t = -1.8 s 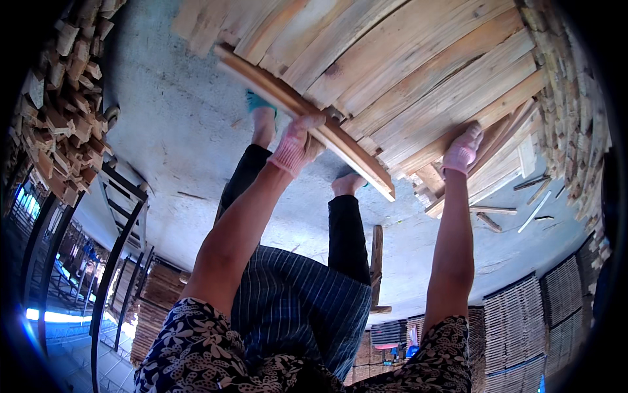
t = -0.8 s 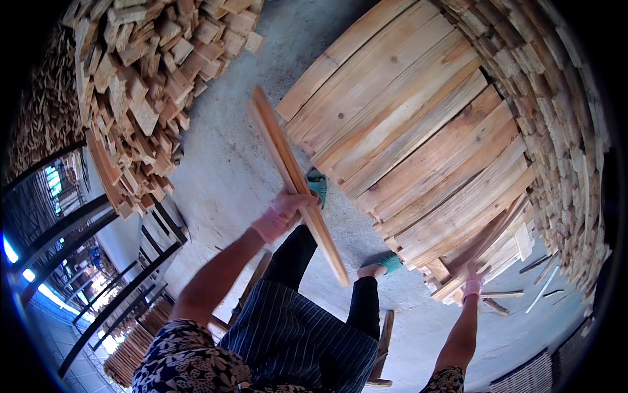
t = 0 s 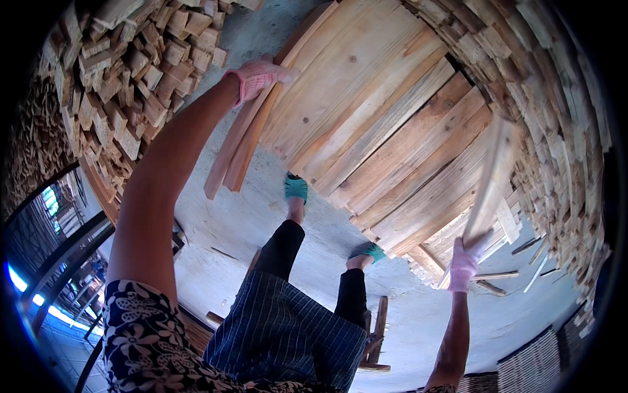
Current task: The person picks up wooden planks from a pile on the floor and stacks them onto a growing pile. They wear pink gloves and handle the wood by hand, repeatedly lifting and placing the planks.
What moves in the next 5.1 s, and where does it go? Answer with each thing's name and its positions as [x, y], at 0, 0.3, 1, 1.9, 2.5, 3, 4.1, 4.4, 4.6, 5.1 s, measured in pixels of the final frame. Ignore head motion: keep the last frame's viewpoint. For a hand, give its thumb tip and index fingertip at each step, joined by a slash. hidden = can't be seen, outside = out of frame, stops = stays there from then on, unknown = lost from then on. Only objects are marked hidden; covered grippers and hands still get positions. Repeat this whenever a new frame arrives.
pair of reddish wooden planks: [263, 90] [287, 137] [315, 161] [337, 147] [313, 154] stops
pair of pale wooden planks: [486, 196] [419, 55] [424, 58] stops
bundle of wooden planks: hidden hidden hidden hidden [102, 182] [109, 191] [119, 213] [118, 252] [122, 262] [173, 299]
wooden plank with dark knot: hidden hidden hidden hidden hidden hidden [116, 195] [139, 231] [142, 240] [234, 277]
left hand: [292, 78]/[286, 71] [305, 146]/[289, 125] [336, 157]/[308, 164] [308, 181]/[294, 180] [197, 284]/[205, 280] [123, 205]/[138, 197] [131, 219]/[149, 208] [151, 265]/[176, 250] [153, 269]/[184, 252] [232, 320]/[253, 302]
right hand: [458, 241]/[488, 230] [448, 112]/[448, 75] [376, 167]/[376, 138] [374, 195]/[373, 173] [276, 260]/[280, 237] [136, 203]/[150, 189] [138, 223]/[149, 204] [154, 261]/[165, 239] [144, 250]/[162, 228] [229, 322]/[255, 291]

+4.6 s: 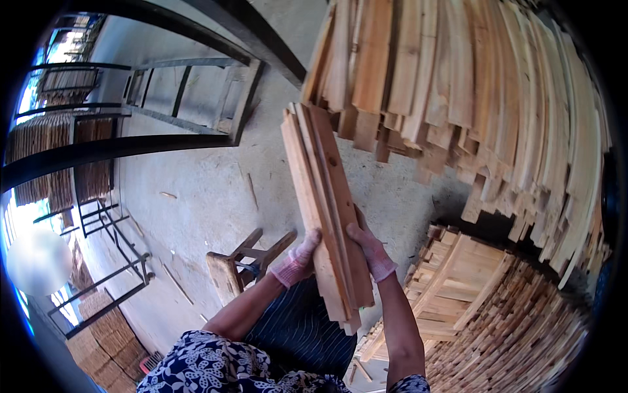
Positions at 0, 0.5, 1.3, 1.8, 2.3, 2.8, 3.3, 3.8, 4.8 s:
bundle of wooden planks: [327, 211] [393, 324] [442, 316] [451, 287] [449, 279] [450, 278] [446, 293] [448, 297] [403, 353]
wooden plank with dark knot: [345, 201] [383, 310] [429, 326] [397, 348] [408, 347] [396, 356] [405, 337] stops
left hand: [312, 231]/[330, 232] [342, 330]/[335, 313] [427, 305]/[452, 278] [422, 291]/[451, 273] [422, 288]/[450, 270] [421, 289]/[450, 270] [420, 299]/[449, 277] [414, 307]/[437, 289] [377, 352]/[395, 346]
right hand: [351, 225]/[352, 203] [380, 345]/[381, 324] [420, 321]/[418, 316] [390, 341]/[386, 342] [396, 341]/[400, 349] [385, 349]/[391, 355] [405, 331]/[405, 336] [440, 309]/[432, 307] [392, 358]/[389, 355]

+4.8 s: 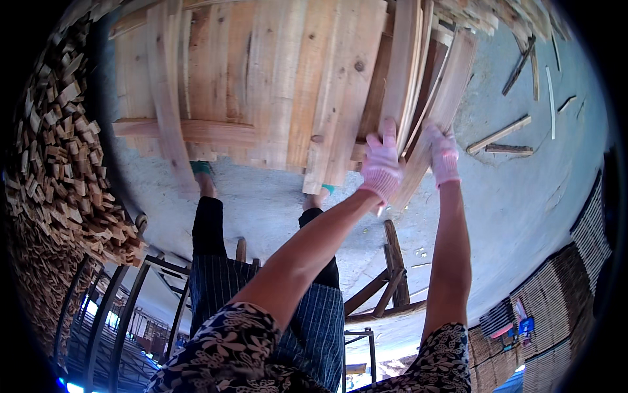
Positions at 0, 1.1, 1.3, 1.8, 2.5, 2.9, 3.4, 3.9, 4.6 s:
bundle of wooden planks: [417, 93] [417, 99] [420, 104] [413, 98] [396, 102] stops
few narrow wooden planks: [169, 88] [169, 88] [169, 88] [169, 88] [169, 112] [188, 130] [431, 155] [440, 111] [454, 122]
left hand: [399, 159]/[384, 119] [400, 172]/[401, 147] [397, 176]/[404, 155] [391, 203]/[402, 174] [188, 117]/[155, 92] [197, 135]/[178, 92] [348, 124]/[331, 95] [330, 121]/[320, 89] [337, 120]/[326, 87]
right hand: [427, 122]/[431, 119] [428, 120]/[452, 110] [428, 117]/[453, 113] [404, 111]/[439, 96] [356, 90]/[364, 61] [188, 93]/[201, 75] [424, 136]/[458, 125] [423, 107]/[453, 99] [452, 116]/[466, 107]

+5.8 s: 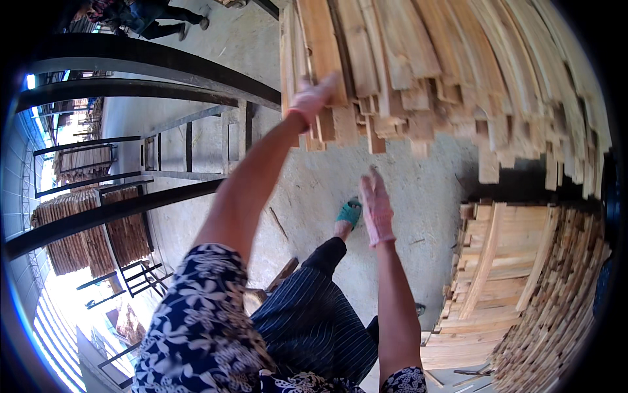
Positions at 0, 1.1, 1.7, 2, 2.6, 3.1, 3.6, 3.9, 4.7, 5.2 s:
bundle of orange-brown wooden planks: [324, 49] [328, 69] [342, 116] [346, 130] [354, 187] [371, 287] [449, 337] [493, 318] [497, 290] [498, 285]
brown wooden plank: hidden hidden hidden hidden [379, 182] [390, 279] [456, 337] [489, 331] [468, 332] [454, 356]
left hand: [338, 80]/[305, 80] [333, 79]/[313, 87] [335, 180]/[316, 155] [341, 162]/[320, 135] [335, 244]/[331, 217] [368, 342]/[344, 308] outside/[404, 350] [473, 340]/[489, 302] [467, 312]/[490, 283] [467, 305]/[491, 279]
right hand: [364, 181]/[370, 169] [347, 107]/[348, 116] [375, 210]/[373, 203] [378, 159]/[373, 158] [391, 208]/[370, 210] [401, 300]/[380, 295] [433, 365]/[426, 348] [484, 334]/[481, 315] [443, 337]/[443, 345] [441, 363]/[443, 362]

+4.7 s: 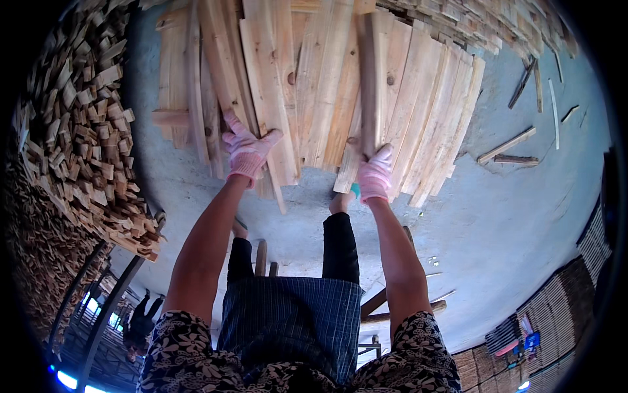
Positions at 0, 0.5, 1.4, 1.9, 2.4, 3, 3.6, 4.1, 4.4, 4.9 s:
bundle of orange-brown wooden planks: [240, 88] [234, 87] [241, 111] [234, 104] [237, 127] stops
brown wooden plank: [373, 98] [413, 128] [438, 118] hidden hidden hidden hidden hidden hidden hidden
pair of grey-brown wooden slats: hidden hidden hidden [316, 75] [400, 113] [389, 29] [390, 34] [409, 37] [401, 33] [394, 25]
pair of tan wooden slats: hidden hidden [286, 89] [286, 89] [288, 82] [257, 84] [338, 154] [355, 197] [363, 188] [362, 184]
left hand: [275, 137]/[220, 116] [262, 139]/[209, 119] [236, 155]/[217, 131] [245, 138]/[212, 129] [299, 111]/[270, 92] [271, 118]/[246, 95] [378, 164]/[365, 155] [372, 194]/[374, 188] [378, 184]/[377, 180] [375, 182]/[378, 175]
right hand: [359, 151]/[388, 145] [409, 164]/[424, 148] [422, 132]/[445, 118] [313, 109]/[337, 78] [405, 150]/[417, 126] [433, 54]/[408, 34] [416, 49]/[393, 31] [425, 47]/[403, 29] [428, 45]/[402, 28] [434, 42]/[405, 25]

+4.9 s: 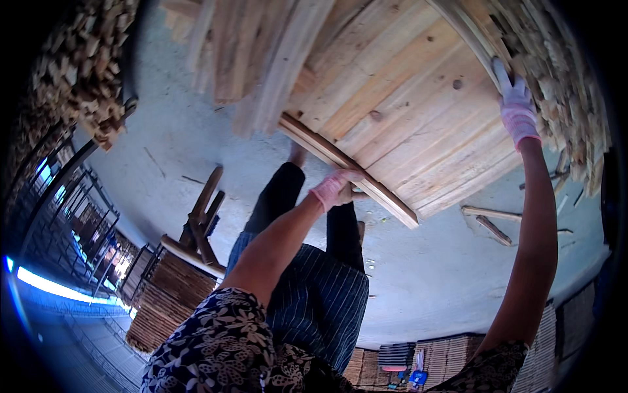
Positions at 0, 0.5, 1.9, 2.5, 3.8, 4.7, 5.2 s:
bundle of orange-brown wooden planks: [255, 49] [255, 49] outside outside outside stops
pair of tan wooden slats: [348, 169] [345, 164] [187, 23] stops
small bunch of wooden planks: hidden hidden [309, 25] [264, 7] [285, 11] [291, 18] outside
left hand: [362, 176]/[368, 170] [359, 226]/[363, 207] outside outside outside outside outside
right hand: [509, 98]/[495, 62] [372, 223]/[383, 191] [285, 26]/[353, 16] [226, 30]/[293, 5] [244, 42]/[303, 24] [248, 40]/[315, 29] outside

